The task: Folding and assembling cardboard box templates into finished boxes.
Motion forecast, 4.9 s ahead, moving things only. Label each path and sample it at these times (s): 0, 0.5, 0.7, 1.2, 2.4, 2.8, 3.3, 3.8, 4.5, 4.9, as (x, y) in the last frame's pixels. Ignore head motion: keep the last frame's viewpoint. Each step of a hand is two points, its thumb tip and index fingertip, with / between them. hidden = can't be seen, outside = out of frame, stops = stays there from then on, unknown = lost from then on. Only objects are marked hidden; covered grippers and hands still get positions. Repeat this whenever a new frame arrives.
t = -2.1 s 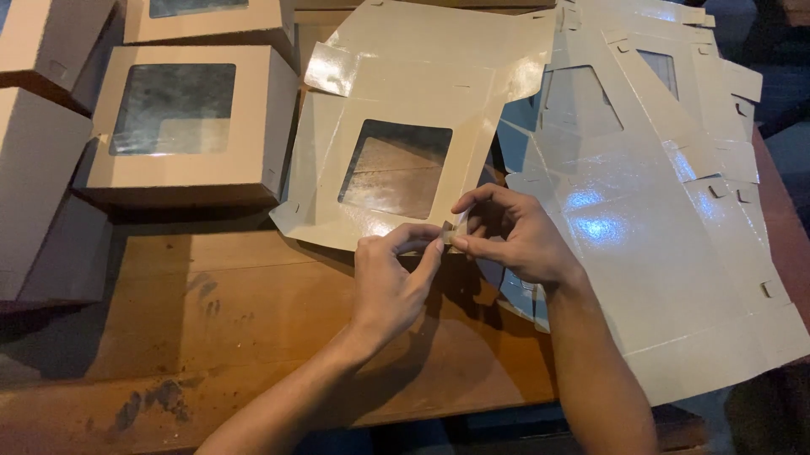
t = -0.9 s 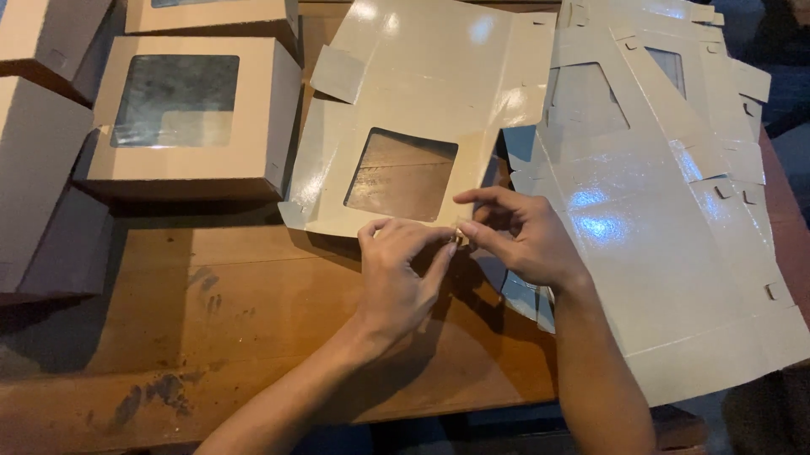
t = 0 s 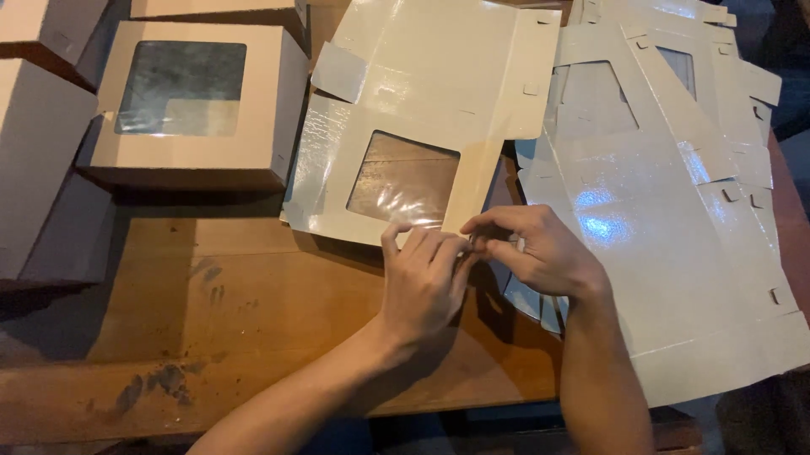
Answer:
cardboard box template with window: (428, 114) (439, 123) (441, 125) (433, 128) (418, 126) (419, 127) (421, 126) (421, 125) (420, 123) (424, 118)
left hand: (474, 250)/(469, 250) (455, 253)/(447, 259) (342, 197)/(324, 193) (366, 235)/(368, 215) (393, 256)/(384, 249) (393, 258)/(381, 249) (400, 260)/(385, 249) (395, 253)/(381, 241) (390, 248)/(374, 240) (387, 243)/(384, 228)
right hand: (484, 236)/(464, 229) (514, 245)/(511, 255) (531, 242)/(531, 251) (498, 226)/(524, 211) (401, 262)/(402, 244) (393, 257)/(388, 245) (393, 275)/(384, 242) (395, 269)/(392, 237) (390, 263)/(382, 243) (392, 256)/(389, 233)

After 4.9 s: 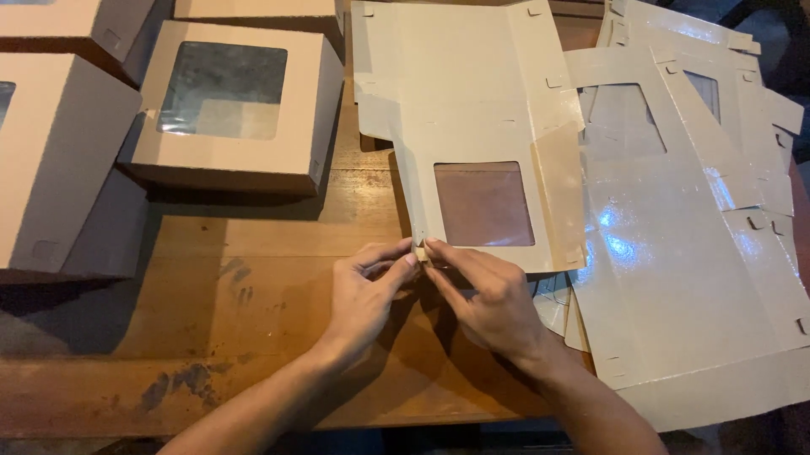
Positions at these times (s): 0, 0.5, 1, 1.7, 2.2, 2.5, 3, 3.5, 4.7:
cardboard box template with window: (467, 134) (470, 135) (460, 152) (454, 206) (448, 192) (451, 187) (548, 192) (548, 217) (510, 246)
left hand: (422, 255)/(417, 239) (415, 258)/(419, 249) (414, 271)/(396, 292) (354, 353)/(330, 353) (347, 318)/(341, 320) (352, 320)/(341, 328) (355, 274)/(337, 233) (330, 237)/(342, 216) (396, 248)/(401, 203)
right hand: (428, 268)/(426, 246) (424, 280)/(425, 232) (451, 301)/(439, 280) (558, 196)/(596, 176) (541, 152)/(559, 148) (554, 136)/(559, 125) (678, 223)/(727, 193) (608, 290)/(647, 279) (492, 423)/(465, 395)

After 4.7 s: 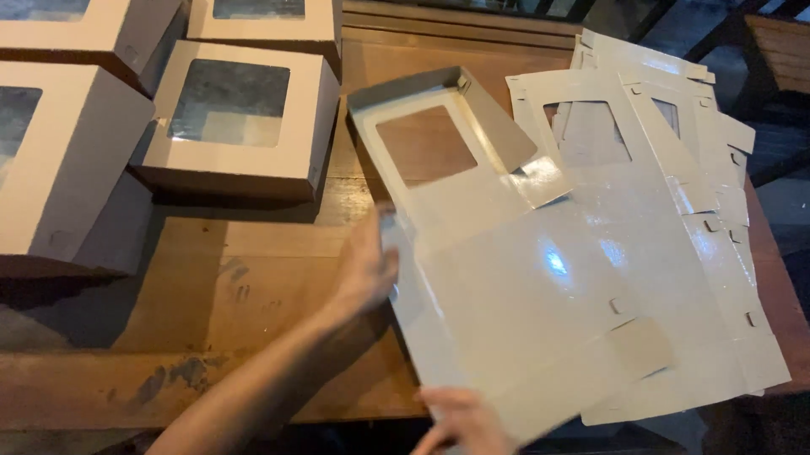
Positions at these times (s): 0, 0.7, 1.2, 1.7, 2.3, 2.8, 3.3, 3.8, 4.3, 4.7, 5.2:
cardboard box template with window: (494, 246) (456, 183) (446, 147) (442, 137) (441, 132) (442, 132) (444, 127) (448, 128) (450, 126) (449, 126) (436, 131)
left hand: (388, 250)/(393, 207) (388, 243)/(345, 204) (375, 215)/(345, 169) (349, 227)/(327, 202) (374, 290)/(372, 218) (377, 268)/(373, 226) (386, 243)/(376, 222) (373, 221)/(363, 205) (395, 248)/(378, 198) (385, 220)/(374, 188) (370, 231)/(371, 208)
right hand: (478, 412)/(452, 388) (544, 329)/(579, 302) (521, 263)/(538, 226) (525, 263)/(528, 237) (532, 292)/(520, 222) (526, 285)/(531, 232) (519, 268)/(533, 226) (520, 238)/(536, 204) (532, 200)/(543, 218) (526, 200)/(536, 221) (504, 211)/(517, 195)

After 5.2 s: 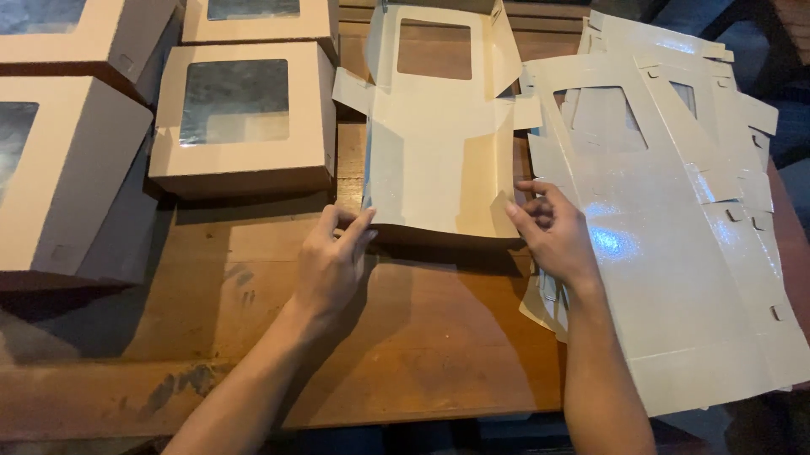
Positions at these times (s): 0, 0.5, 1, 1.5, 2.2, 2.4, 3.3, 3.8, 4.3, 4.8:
left hand: (373, 232)/(373, 208) (501, 263)/(483, 227) (515, 243)/(515, 195) (506, 237)/(513, 207) (502, 239)/(503, 211) (501, 238)/(507, 214) (501, 217)/(493, 207) (492, 210)/(491, 203) (504, 227)/(494, 207) (491, 211)/(492, 202)
right hand: (510, 207)/(523, 189) (504, 210)/(516, 193) (515, 212)/(517, 196) (525, 221)/(521, 192) (515, 222)/(520, 191) (517, 221)/(524, 191) (508, 223)/(516, 191) (505, 225)/(512, 188) (506, 229)/(511, 190) (507, 222)/(514, 187)

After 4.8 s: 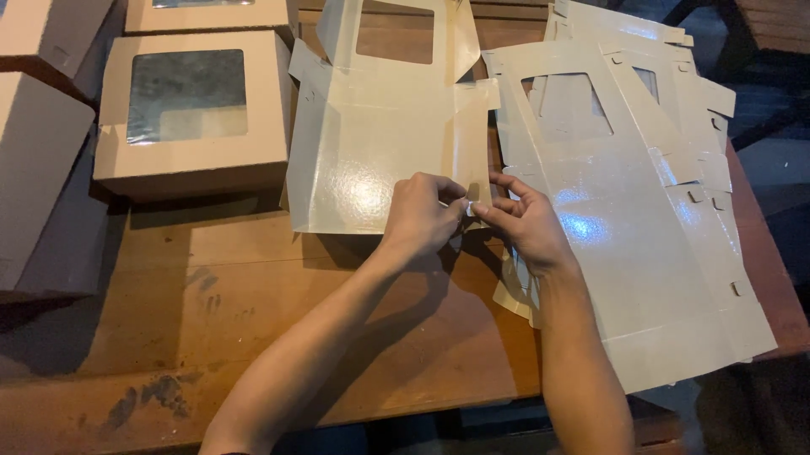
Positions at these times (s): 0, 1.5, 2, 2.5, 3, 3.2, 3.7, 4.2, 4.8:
cardboard box template with window: (390, 111) (394, 110) (392, 111) (393, 109) (391, 109) (391, 108) (390, 109) (392, 111) (402, 125)
left hand: (460, 202)/(461, 193) (466, 213)/(462, 201) (472, 208)/(458, 201) (461, 202)/(455, 195) (462, 212)/(458, 206) (458, 209)/(456, 209) (462, 224)/(456, 224) (459, 220)/(464, 219) (484, 239)/(493, 201)
right hand: (477, 212)/(483, 176) (469, 208)/(478, 180) (472, 210)/(480, 182) (467, 206)/(476, 176) (463, 208)/(475, 179) (472, 202)/(481, 182) (470, 201)/(472, 188) (471, 195)/(471, 193) (497, 214)/(498, 196)

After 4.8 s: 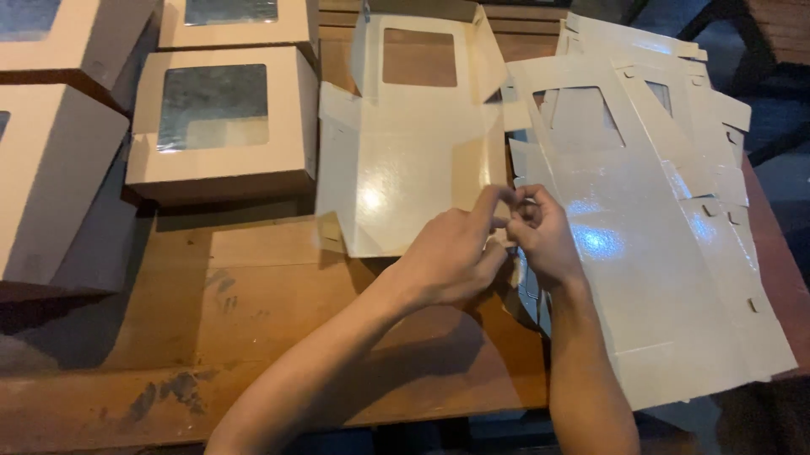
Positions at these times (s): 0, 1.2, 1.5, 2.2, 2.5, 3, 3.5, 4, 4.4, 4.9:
left hand: (493, 247)/(502, 210) (366, 231)/(371, 245) (369, 236)/(376, 251) (365, 230)/(375, 239) (357, 231)/(370, 238) (369, 236)/(378, 242) (368, 239)/(375, 248) (368, 242)/(375, 255) (367, 241)/(375, 255) (361, 232)/(369, 246)
right hand: (507, 223)/(508, 206) (374, 249)/(373, 212) (376, 251)/(376, 214) (382, 258)/(384, 223) (391, 249)/(389, 221) (380, 251)/(384, 238) (374, 255)/(379, 242) stops

